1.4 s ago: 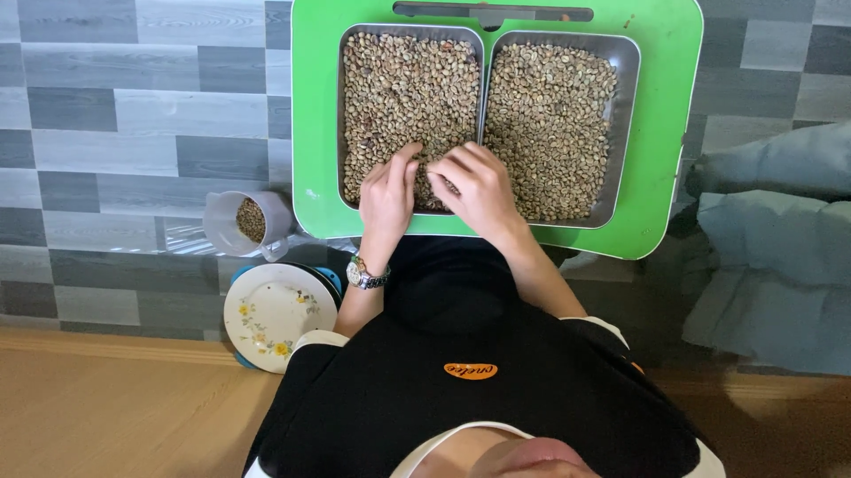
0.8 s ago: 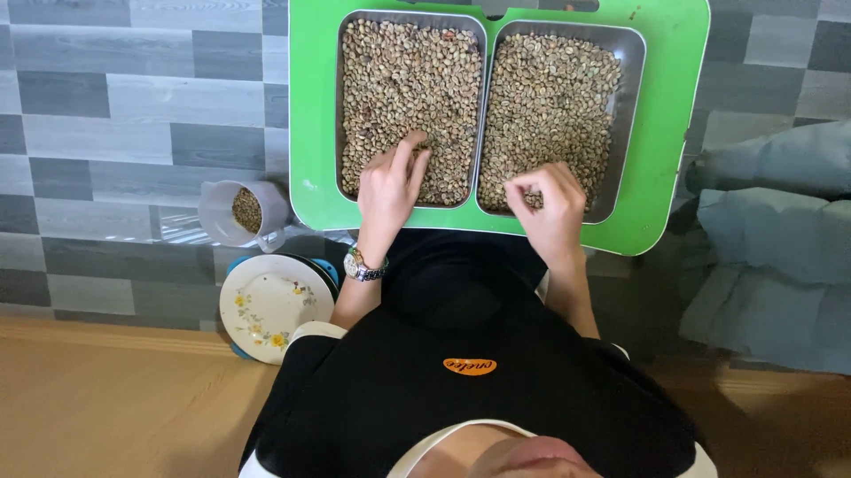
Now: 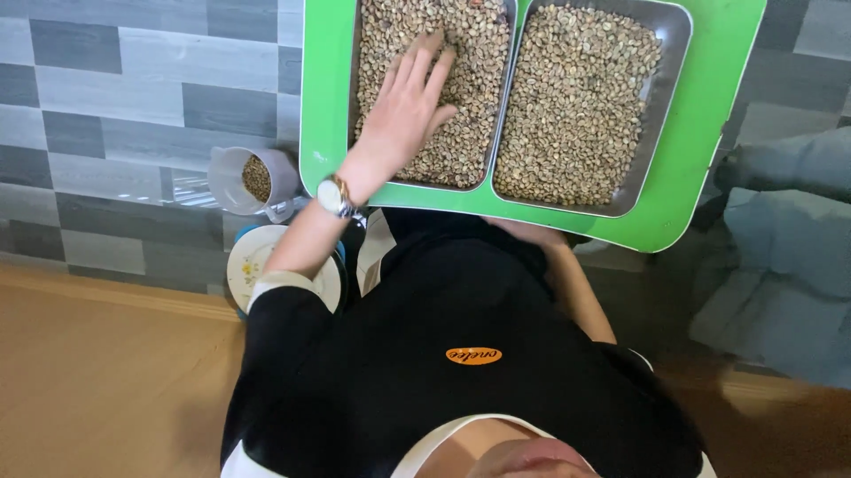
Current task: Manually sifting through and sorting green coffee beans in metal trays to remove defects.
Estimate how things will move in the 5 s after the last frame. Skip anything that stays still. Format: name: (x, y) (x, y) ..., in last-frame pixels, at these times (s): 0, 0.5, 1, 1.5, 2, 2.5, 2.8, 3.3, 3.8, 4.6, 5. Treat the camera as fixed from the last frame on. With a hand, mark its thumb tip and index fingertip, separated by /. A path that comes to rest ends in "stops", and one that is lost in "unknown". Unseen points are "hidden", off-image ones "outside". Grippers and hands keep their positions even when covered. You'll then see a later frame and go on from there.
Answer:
left hand: (457, 106)/(449, 46) (494, 50)/outside (467, 62)/(444, 60) (456, 56)/(447, 59) (447, 64)/(452, 59) (466, 137)/(475, 125) (482, 141)/(483, 118) (469, 130)/(460, 95) (463, 173)/(435, 77) (417, 143)/(447, 133) (433, 85)/(433, 76)
right hand: (484, 230)/(481, 232) (508, 219)/(505, 217) (550, 256)/(547, 250) (559, 229)/(559, 221) (553, 259)/(555, 238) (504, 158)/(502, 143) (486, 145)/(486, 133) (504, 123)/(505, 121) (524, 108)/(525, 105) stops

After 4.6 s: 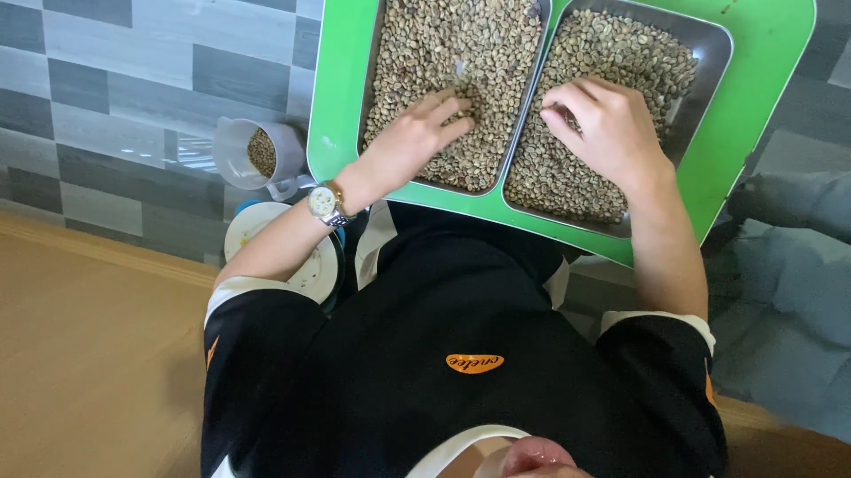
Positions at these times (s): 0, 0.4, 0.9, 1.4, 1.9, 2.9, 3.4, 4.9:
left hand: (434, 128)/(466, 120) (458, 68)/(458, 59) (472, 169)/(481, 79) (472, 69)/(469, 70) (455, 53)/(463, 22) (470, 89)/(439, 27) (426, 47)/outside (454, 82)/(459, 74)

